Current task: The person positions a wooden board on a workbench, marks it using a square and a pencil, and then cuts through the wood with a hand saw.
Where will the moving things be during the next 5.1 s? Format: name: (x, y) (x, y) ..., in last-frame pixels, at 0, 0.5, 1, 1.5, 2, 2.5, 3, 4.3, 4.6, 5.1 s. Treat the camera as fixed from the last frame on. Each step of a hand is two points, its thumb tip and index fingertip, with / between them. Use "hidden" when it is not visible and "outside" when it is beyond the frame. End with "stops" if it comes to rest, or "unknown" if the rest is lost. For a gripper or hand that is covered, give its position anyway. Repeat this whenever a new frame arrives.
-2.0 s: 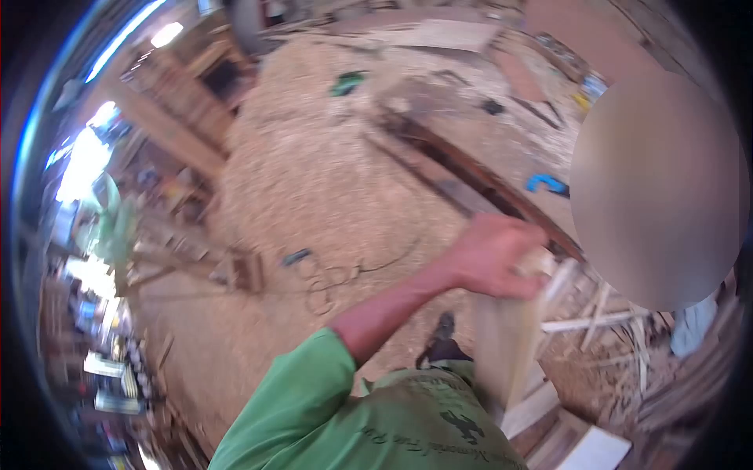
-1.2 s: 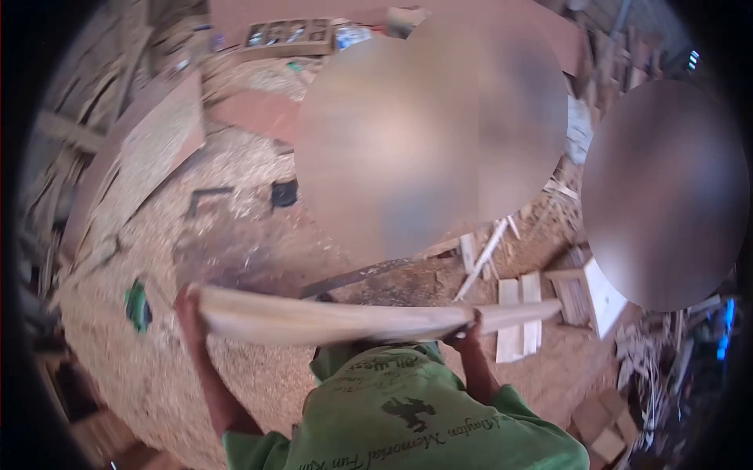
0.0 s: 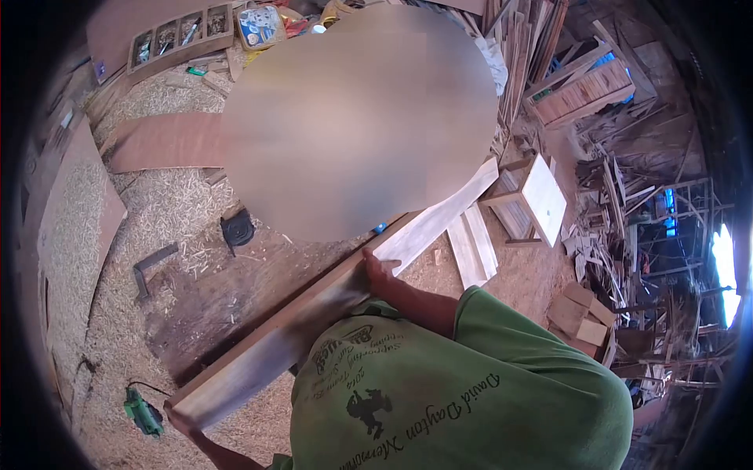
long pale wooden board: (341, 296) (346, 273) (350, 276) (323, 288) (332, 283) (308, 284) (371, 231) (407, 209) (405, 213) (400, 222)
left hand: (163, 402)/(166, 396) (152, 367)/(140, 367) (161, 376)/(145, 382) (257, 300)/(223, 328) (257, 299)/(220, 323) (234, 302)/(201, 316) (183, 315)/(169, 303) (347, 278)/(321, 233) (352, 281)/(327, 241) (353, 278)/(329, 248)
right hand: (361, 249)/(402, 266) (364, 266)/(369, 255) (402, 233)/(393, 239) (413, 249)/(409, 229) (450, 212)/(431, 220) (435, 205)/(427, 207) (401, 222)/(398, 220) (439, 203)/(428, 209) (441, 207)/(429, 214) (440, 210)/(431, 216)

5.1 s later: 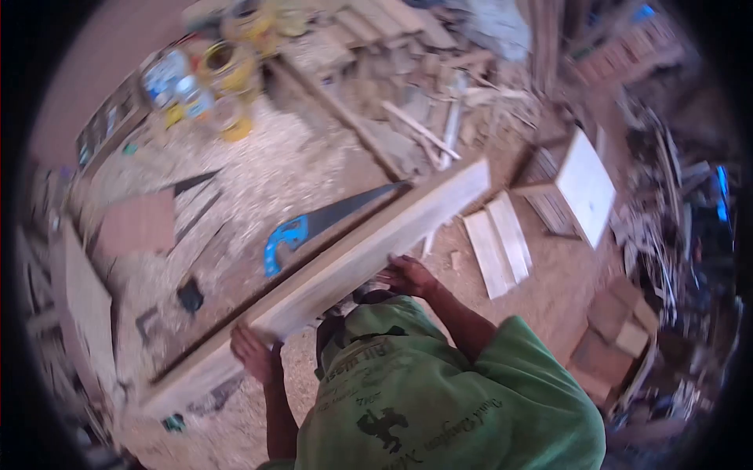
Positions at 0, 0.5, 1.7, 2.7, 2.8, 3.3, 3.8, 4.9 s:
long pale wooden board: (329, 280) (254, 322) (221, 367) (285, 354) (296, 346) (315, 328) (383, 351) (467, 278)
left hand: (279, 341)/(242, 323) (270, 340)/(234, 304) (265, 369)/(240, 359) (234, 365)/(240, 352) (233, 365)/(240, 351) (237, 363)/(245, 351) (282, 352)/(288, 335) (501, 356)/(493, 313)
right hand: (391, 254)/(383, 259) (384, 241)/(381, 261) (313, 320)/(296, 293) (329, 334)/(311, 323) (327, 336)/(311, 325) (329, 337)/(317, 327) (354, 375)/(350, 362) (427, 328)/(435, 306)

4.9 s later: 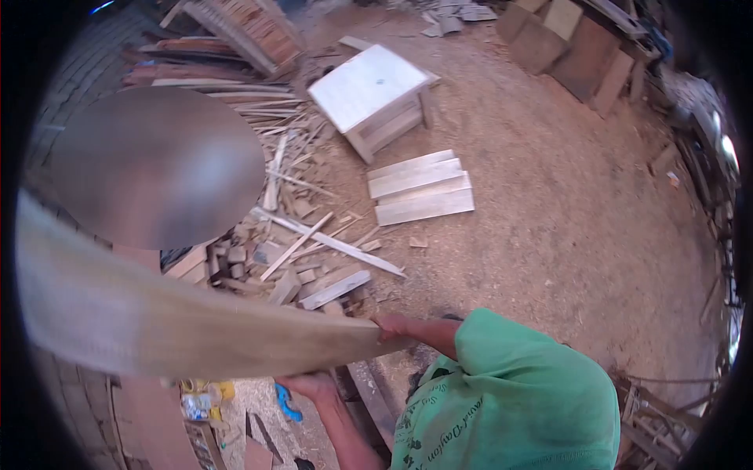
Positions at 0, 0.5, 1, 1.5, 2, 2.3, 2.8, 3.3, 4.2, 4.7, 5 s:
long pale wooden board: (271, 338) (428, 197) (525, 279) (484, 303) (403, 357) (403, 380) (381, 397) (348, 398) (349, 432) (352, 462) (354, 461)
left hand: (267, 368)/(272, 343) (406, 301)/(382, 283) (438, 358)/(411, 332) (433, 348)/(418, 339) (419, 407)/(399, 408) (418, 447)/(406, 449) outside outside (335, 447)/outside outside outside
right hand: (380, 344)/(370, 326) (433, 291)/(427, 283) (555, 242)/(533, 231) (511, 261)/(485, 272) (353, 196)/(344, 201) (338, 243)/(336, 260) (333, 327)/(336, 339) (297, 374)/(315, 377) (284, 289)/(283, 286) (275, 334)/(274, 333) (284, 369)/(282, 362)

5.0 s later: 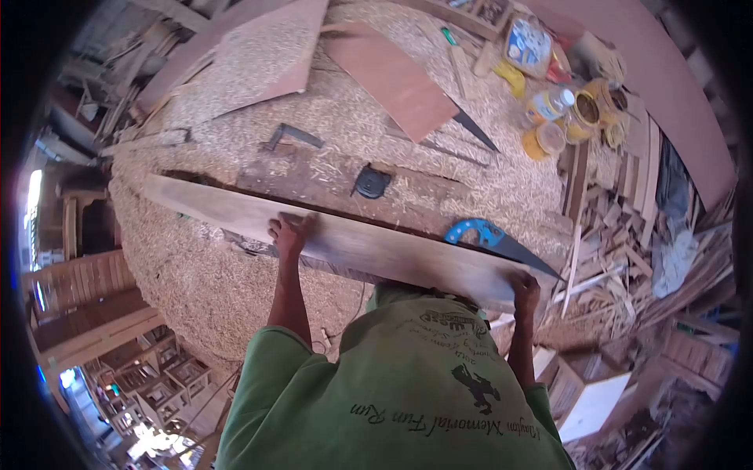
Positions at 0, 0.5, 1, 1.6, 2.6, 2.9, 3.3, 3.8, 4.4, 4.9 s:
long pale wooden board: (353, 244) (357, 247) (378, 247) stops
metal try square: (289, 132) (289, 132) (291, 140) (275, 203) (496, 267) (506, 280) (511, 284) stops
yellow pencil: hidden hidden hidden hidden hidden (592, 439) (533, 380) (529, 320) (526, 278) (501, 348)
hand saw with blue handle: (502, 243) (502, 243) (497, 246) (453, 176) stops
left hand: (314, 216)/(277, 213) (318, 155)/(288, 145) (281, 144)/(269, 138) (277, 203)/(277, 203) (498, 250)/(505, 237) (510, 260)/(514, 247) (515, 263)/(516, 252) (513, 269)/(516, 253) stops
right hand: (514, 279)/(519, 272) (516, 261)/(526, 252) (485, 240)/(492, 222) (406, 210)/(407, 191) outside (576, 429)/(581, 428) (523, 373)/(521, 369) (524, 334)/(533, 321) (527, 293)/(529, 283) (503, 358)/(501, 351)

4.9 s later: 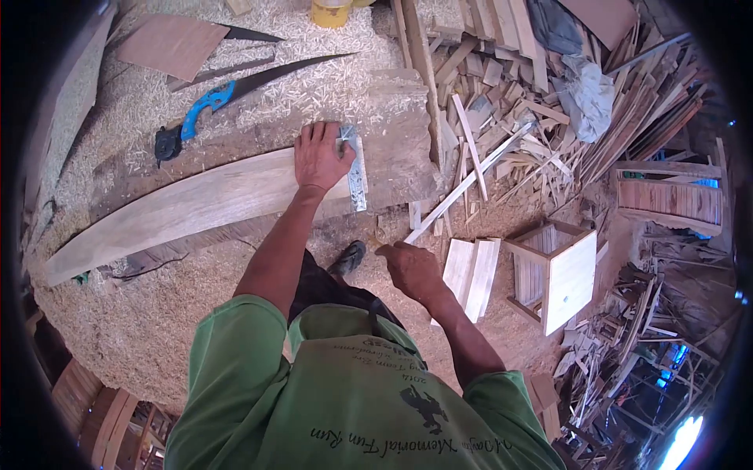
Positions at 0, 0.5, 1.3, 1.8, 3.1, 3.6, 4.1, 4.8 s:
long pale wooden board: (206, 200) (203, 199) (146, 210) (152, 185) (238, 111) (249, 98) (255, 89) (245, 83)
metal try square: (354, 167) (240, 227) (226, 174) (229, 128) (355, 128) stops
yellow pencil: (380, 249) (361, 152) (312, 110) (354, 82) (411, 141) (417, 150) (411, 149) (372, 128)
left hand: (345, 145)/(337, 126) (226, 234)/(222, 218) (208, 182)/(194, 165) (202, 128)/(190, 127) (341, 110)/(343, 91) stops
right hand: (389, 261)/(383, 253) (352, 219)/(357, 168) (336, 180)/(317, 114) (328, 127)/(352, 99) (403, 135)/(401, 134) (408, 140)/(406, 139) (404, 140)/(404, 137) (381, 155)/(380, 133)

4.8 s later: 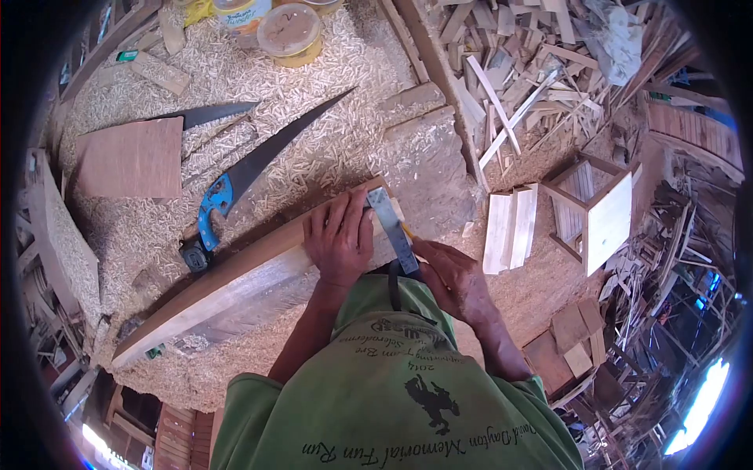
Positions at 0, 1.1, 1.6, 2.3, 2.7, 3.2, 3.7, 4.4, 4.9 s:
long pale wooden board: (259, 268) (247, 307) (246, 299) (288, 251) (289, 243) (314, 226) (326, 223) stops
metal try square: (391, 224) (155, 214) stops
hand saw with blue handle: (240, 179) (240, 179) (240, 179) (243, 175) (253, 178) (544, 219) (561, 205) (514, 165) (505, 161)
left hand: (367, 214)/(362, 188) (293, 318)/(271, 286) (259, 322)/(244, 289) (330, 246)/(328, 216) (330, 262)/(326, 221) (309, 268)/(299, 225) (495, 153)/(483, 124) (471, 113)/(449, 108) (472, 113)/(448, 106)

